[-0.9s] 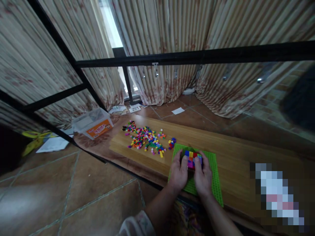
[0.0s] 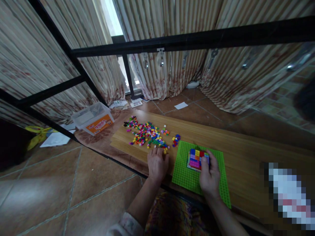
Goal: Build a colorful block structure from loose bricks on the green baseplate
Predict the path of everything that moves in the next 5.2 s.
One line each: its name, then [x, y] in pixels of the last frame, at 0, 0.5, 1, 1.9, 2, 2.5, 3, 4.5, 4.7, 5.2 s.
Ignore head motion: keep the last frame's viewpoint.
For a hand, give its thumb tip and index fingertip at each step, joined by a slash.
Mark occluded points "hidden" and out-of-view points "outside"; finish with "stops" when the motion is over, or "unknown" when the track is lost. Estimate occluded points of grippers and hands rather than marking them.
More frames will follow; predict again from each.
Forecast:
long yellow brick: [165, 151] [171, 154] [178, 157] [198, 170] [200, 171] [205, 155] [197, 151] stops
left hand: [167, 156]/[165, 153] [162, 155]/[164, 150] [177, 157]/[177, 155] [196, 171]/[197, 169] [197, 171]/[198, 170] [190, 158]/[191, 157] [193, 147]/[197, 151] stops
right hand: [204, 159]/[206, 151] [207, 159]/[207, 150] [210, 163]/[211, 152] [202, 175]/[199, 169] [203, 176]/[200, 170] [211, 160]/[208, 157] [203, 153]/[200, 151] [201, 152]/[198, 151] [200, 151]/[198, 151] [206, 150]/[199, 149]

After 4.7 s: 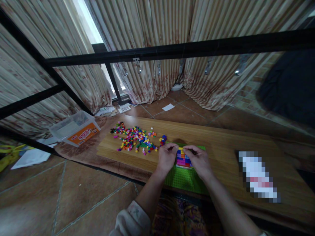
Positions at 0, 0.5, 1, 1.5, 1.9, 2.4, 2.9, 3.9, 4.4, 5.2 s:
small red brick: hidden hidden hidden hidden hidden hidden [166, 153] [177, 149] [178, 150] hidden
left hand: [178, 146]/[180, 148] [178, 145]/[181, 148] [180, 146]/[184, 149] [174, 147]/[179, 151] [148, 148]/[150, 144] [152, 150]/[153, 149] [168, 155]/[170, 154] [176, 151]/[178, 147] [177, 151]/[179, 147] [180, 147]/[182, 146]
right hand: [183, 149]/[182, 149] [187, 146]/[183, 147] [185, 147]/[183, 149] [186, 147]/[184, 148] [197, 152]/[193, 152] [195, 153]/[191, 155] stops

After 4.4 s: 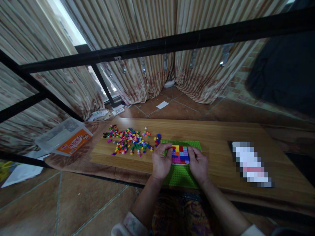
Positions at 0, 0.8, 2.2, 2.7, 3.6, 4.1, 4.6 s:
left hand: [171, 149]/[173, 145] [174, 145]/[176, 143] [172, 144]/[171, 142] [150, 160]/[150, 156] [148, 151]/[153, 148] [147, 149]/[149, 149] [164, 152]/[167, 149]
right hand: [190, 149]/[185, 153] [189, 149]/[185, 154] [189, 149]/[185, 152] [179, 162]/[185, 144] [176, 159]/[186, 141] stops

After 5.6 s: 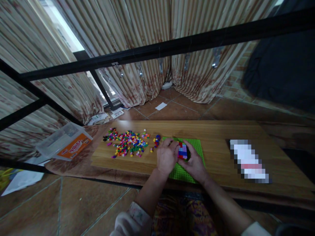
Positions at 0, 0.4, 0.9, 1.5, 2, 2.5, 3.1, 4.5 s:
left hand: [178, 146]/[179, 145] [178, 145]/[180, 144] [177, 144]/[177, 140] [179, 144]/[178, 141] [175, 142]/[175, 140] [177, 142]/[178, 142] [156, 149]/[156, 145] [134, 144]/[137, 142]

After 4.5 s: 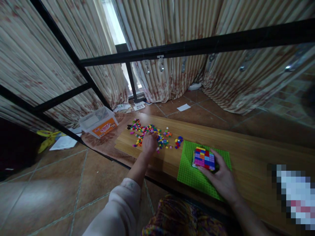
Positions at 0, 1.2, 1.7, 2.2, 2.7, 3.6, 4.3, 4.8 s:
small pinkish brick: hidden [187, 154] [194, 152] [198, 148] [197, 149] [198, 149] hidden hidden
left hand: [155, 138]/[158, 137] [186, 154]/[187, 152] [193, 152]/[193, 150] [198, 149]/[199, 150] [198, 149]/[197, 149] [197, 148]/[198, 148] [188, 147]/[190, 150] [165, 145]/[167, 144]

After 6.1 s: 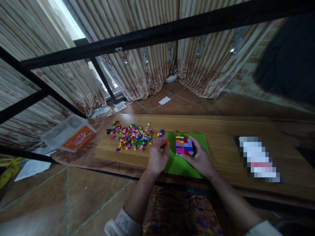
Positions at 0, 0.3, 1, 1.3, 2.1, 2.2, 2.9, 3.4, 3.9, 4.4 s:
orange brick: [166, 142] [175, 144] [178, 142] hidden hidden hidden [178, 144] stops
small yellow brick: hidden hidden hidden hidden hidden hidden [152, 145] [152, 145] [167, 145] [185, 146]
left hand: [167, 145]/[169, 140] [176, 147]/[179, 144] [175, 146]/[177, 138] [177, 140]/[176, 136] [179, 141]/[176, 137] [179, 140]/[176, 137] [172, 164]/[171, 159] [153, 167]/[154, 162] stops
right hand: [181, 154]/[188, 136] [181, 154]/[188, 136] [181, 154]/[188, 136] [181, 155]/[188, 136] [181, 154]/[188, 137] [181, 154]/[187, 136] [199, 174]/[203, 159] [159, 155]/[154, 150] [154, 148]/[151, 150] [188, 146]/[186, 146]

